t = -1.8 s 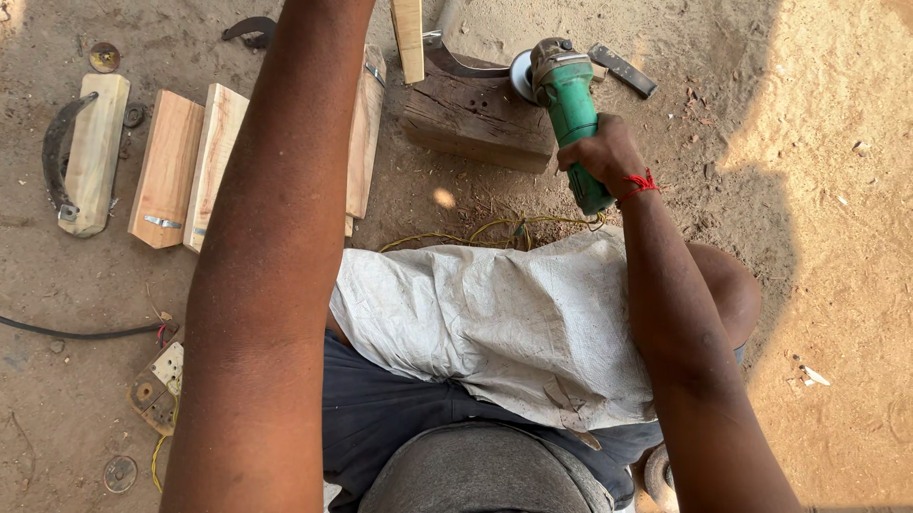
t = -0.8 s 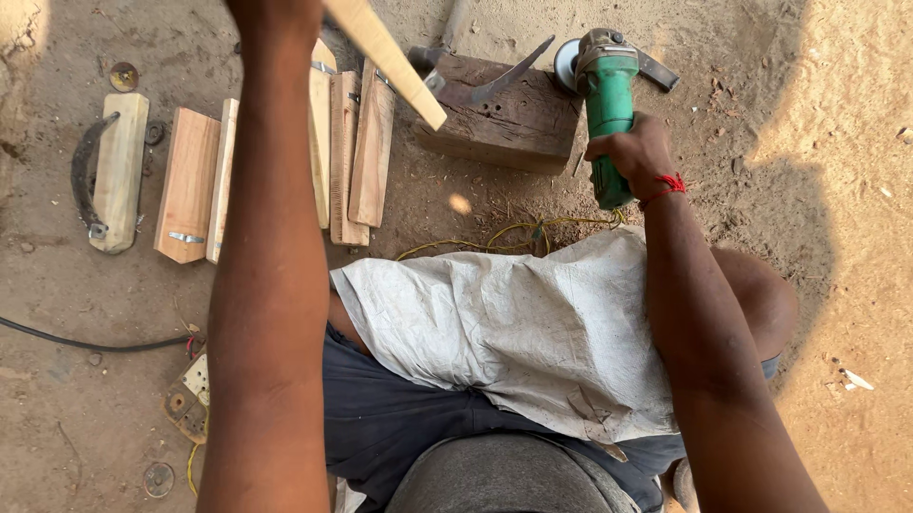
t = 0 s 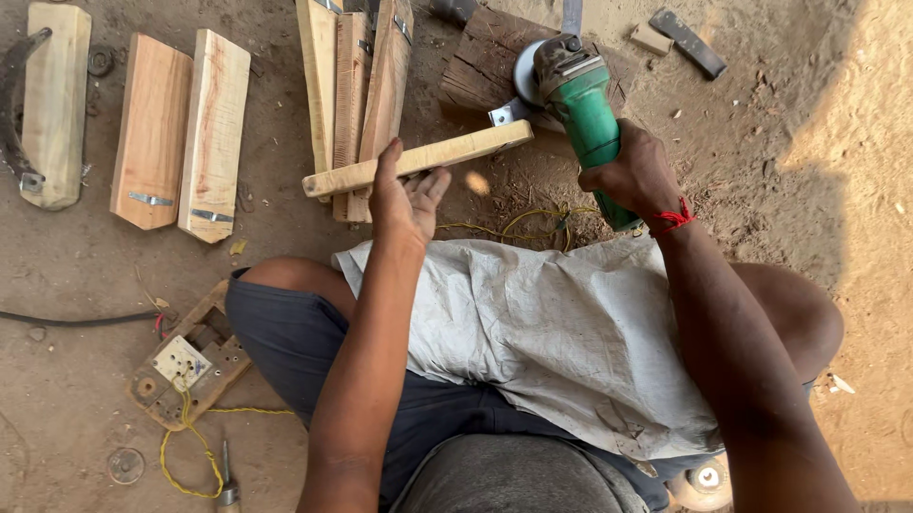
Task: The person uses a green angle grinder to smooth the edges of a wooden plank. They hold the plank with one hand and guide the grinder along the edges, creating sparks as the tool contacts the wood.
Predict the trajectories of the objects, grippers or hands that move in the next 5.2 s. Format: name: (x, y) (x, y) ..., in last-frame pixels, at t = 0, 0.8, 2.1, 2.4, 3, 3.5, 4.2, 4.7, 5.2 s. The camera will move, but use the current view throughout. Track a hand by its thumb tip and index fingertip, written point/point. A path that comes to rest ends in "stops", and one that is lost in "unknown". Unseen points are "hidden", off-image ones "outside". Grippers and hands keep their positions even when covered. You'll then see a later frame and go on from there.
green angle grinder: (585, 117) (595, 103) (575, 122) (567, 120) (551, 103) (559, 100) (563, 101) (574, 127) (594, 120)
left hand: (395, 141)/(404, 153) outside (404, 203)/(395, 196) (423, 232)/(412, 227) (443, 260)/(431, 252) (448, 259)/(433, 250) (450, 238)/(452, 227) (608, 152)/(596, 180) (651, 121)/(633, 137)
right hand: (585, 181)/(604, 142) (589, 164)/(613, 116) (550, 158)/(581, 108) (545, 156)/(575, 105) (545, 164)/(566, 115) (550, 160)/(574, 115) (557, 164)/(580, 119) (580, 175)/(602, 138) (597, 183)/(620, 162)

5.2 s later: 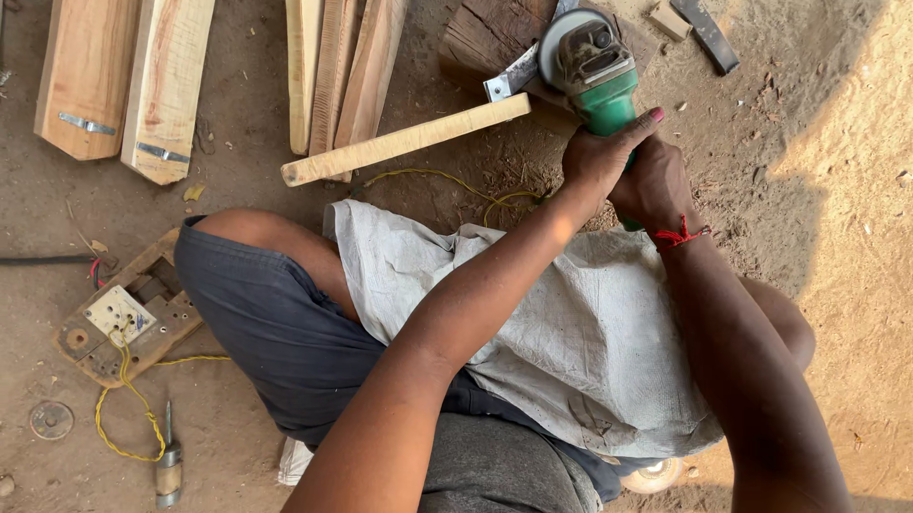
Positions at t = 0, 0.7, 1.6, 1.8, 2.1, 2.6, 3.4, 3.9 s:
green angle grinder: (603, 100) (581, 94) (586, 106) (581, 97) (582, 81) (575, 58) (572, 72) (571, 86)
left hand: (665, 109)/(639, 123) (639, 96)/(619, 103) (639, 119)/(627, 121) (642, 102)/(634, 109) (636, 74)/(614, 88) (638, 68)/(622, 73) (642, 71)/(627, 74) (637, 77)/(623, 81)
right hand: (595, 167)/(622, 148) (580, 166)/(597, 138) (591, 176)/(610, 154) (587, 167)/(611, 135) (584, 172)/(611, 87) (576, 146)/(613, 69) (578, 176)/(606, 104) (592, 179)/(606, 110)

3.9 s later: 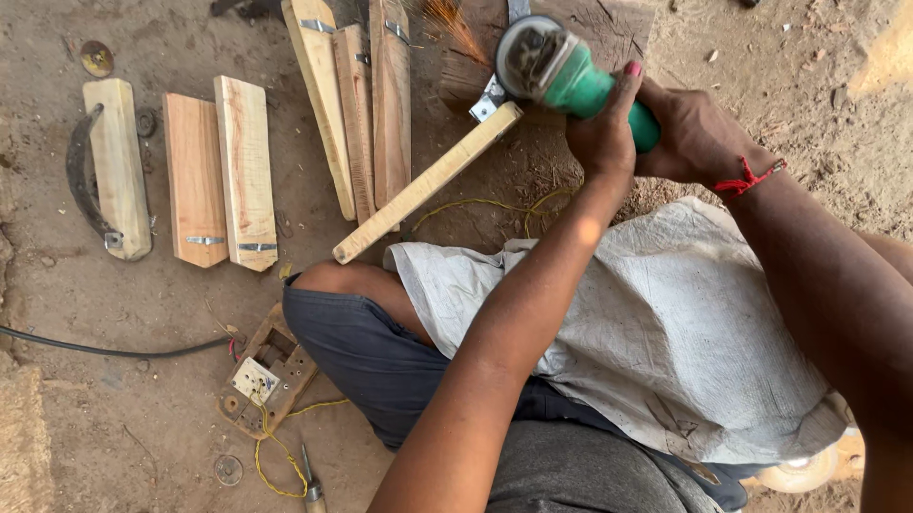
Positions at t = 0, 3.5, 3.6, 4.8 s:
green angle grinder: (575, 83) (568, 88) (570, 81) (584, 53)
left hand: (635, 54)/(627, 59) (615, 51)/(594, 58) (617, 44)/(600, 53) (648, 39)/(632, 65)

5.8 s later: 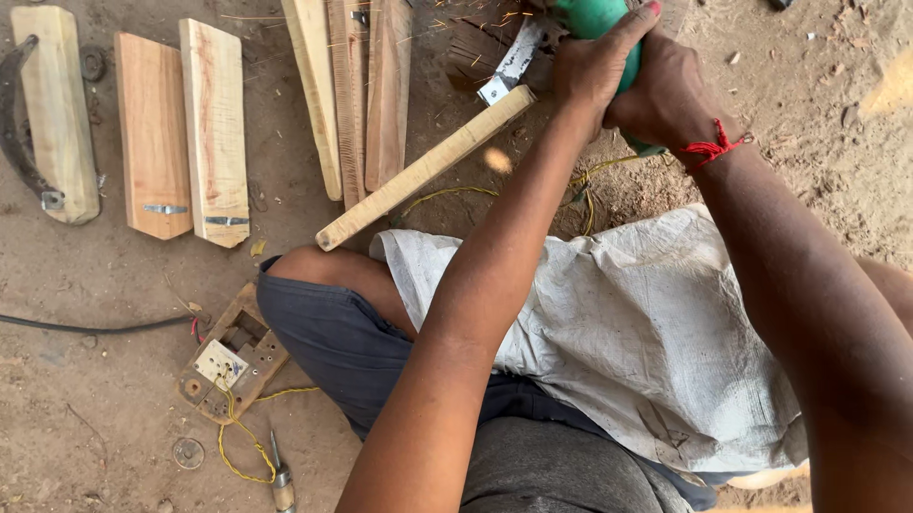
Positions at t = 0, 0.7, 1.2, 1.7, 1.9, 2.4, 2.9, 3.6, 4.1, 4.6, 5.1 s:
green angle grinder: (599, 20) (601, 52) (600, 70) (596, 63) (583, 64) (568, 57) (560, 44) (589, 27) (584, 36) (610, 20) (584, 71)
left hand: outside/(652, 10) (676, 41)/(665, 46) (665, 69)/(643, 72) (661, 63)/(654, 62) (655, 43)/(648, 50) (645, 30)/(630, 34) (628, 16)/(617, 23) (655, 4)/(641, 12) (657, 9)/(648, 22) outside/(665, 3) (663, 55)/(651, 59)
right hand: (598, 102)/(628, 41) (612, 137)/(641, 89) (624, 158)/(648, 103) (614, 151)/(636, 99) (614, 149)/(636, 92) (608, 141)/(622, 89) (606, 135)/(617, 78) (604, 112)/(631, 55) (626, 122)/(648, 64) (628, 100)/(654, 58) (625, 152)/(651, 108)

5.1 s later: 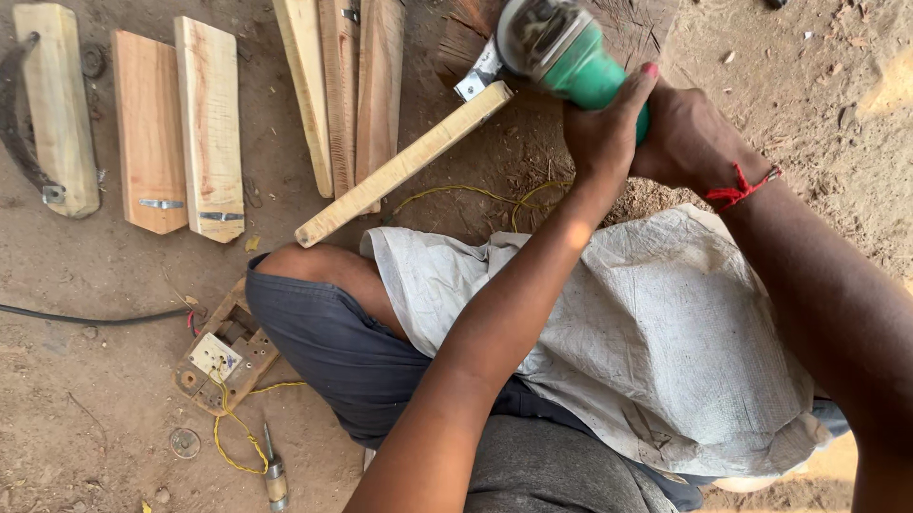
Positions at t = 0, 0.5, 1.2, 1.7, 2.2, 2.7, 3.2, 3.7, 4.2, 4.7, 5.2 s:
green angle grinder: (579, 68) (588, 74) (623, 72) (624, 78) (621, 25) (593, 28) (638, 9) (682, 16) (661, 48) (604, 99) (657, 23)
wooden plank with curved metal blade: (404, 164) (404, 164) (404, 164) (404, 164) (404, 164) (404, 164) (404, 164) (390, 150) (349, 134) (338, 127) (343, 128)
left hand: (657, 53)/(647, 56) (655, 66)/(651, 70) (626, 23)/(616, 38) (614, 25)/(606, 35) outside (664, 21)/(652, 41) (695, 63)/(649, 14) (430, 92)/(428, 97) (409, 109)/(417, 110) (427, 114)/(415, 100) (427, 124)/(405, 109)
right hand: (621, 151)/(647, 106) (623, 159)/(644, 113) (603, 126)/(614, 81) (619, 118)/(634, 78) (603, 82)/(610, 14) (612, 125)/(638, 77) (634, 86)/(662, 50) (642, 110)/(660, 57) (642, 135)/(673, 80) (619, 178)/(636, 113) (666, 104)/(694, 50)

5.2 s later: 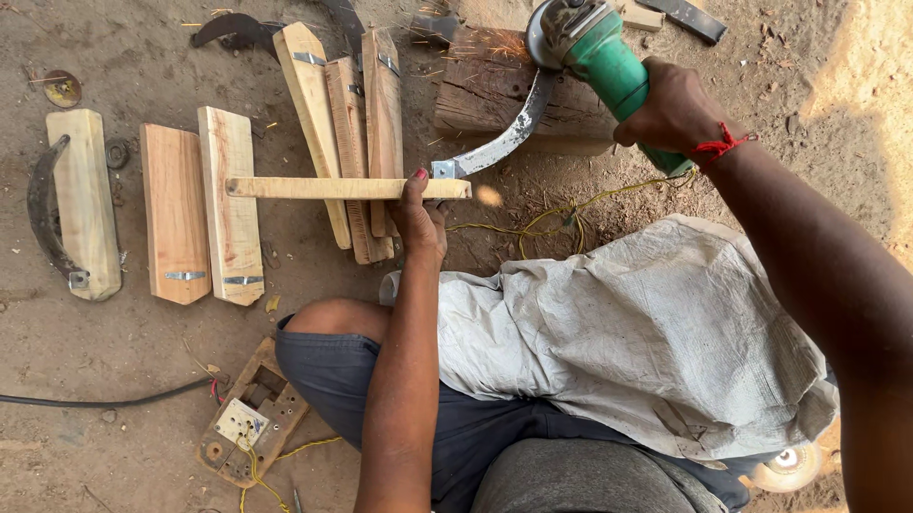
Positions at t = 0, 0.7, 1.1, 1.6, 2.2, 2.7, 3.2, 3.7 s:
green angle grinder: (609, 71) (575, 131) (605, 82) (619, 55) (614, 62) (614, 78) (610, 102) (624, 119)
left hand: (422, 177)/(398, 167) (416, 170)/(408, 162) (416, 177)/(405, 170) (414, 178)/(405, 169) (417, 178)/(406, 170) (417, 172)/(402, 166) (415, 166)/(403, 162) (414, 158)/(411, 152)
right hand: (630, 136)/(645, 90) (608, 197)/(608, 152) (628, 143)/(640, 102) (619, 111)/(638, 65) (613, 122)/(638, 85) (616, 140)/(637, 105) (623, 156)/(641, 118) (623, 172)/(644, 133)

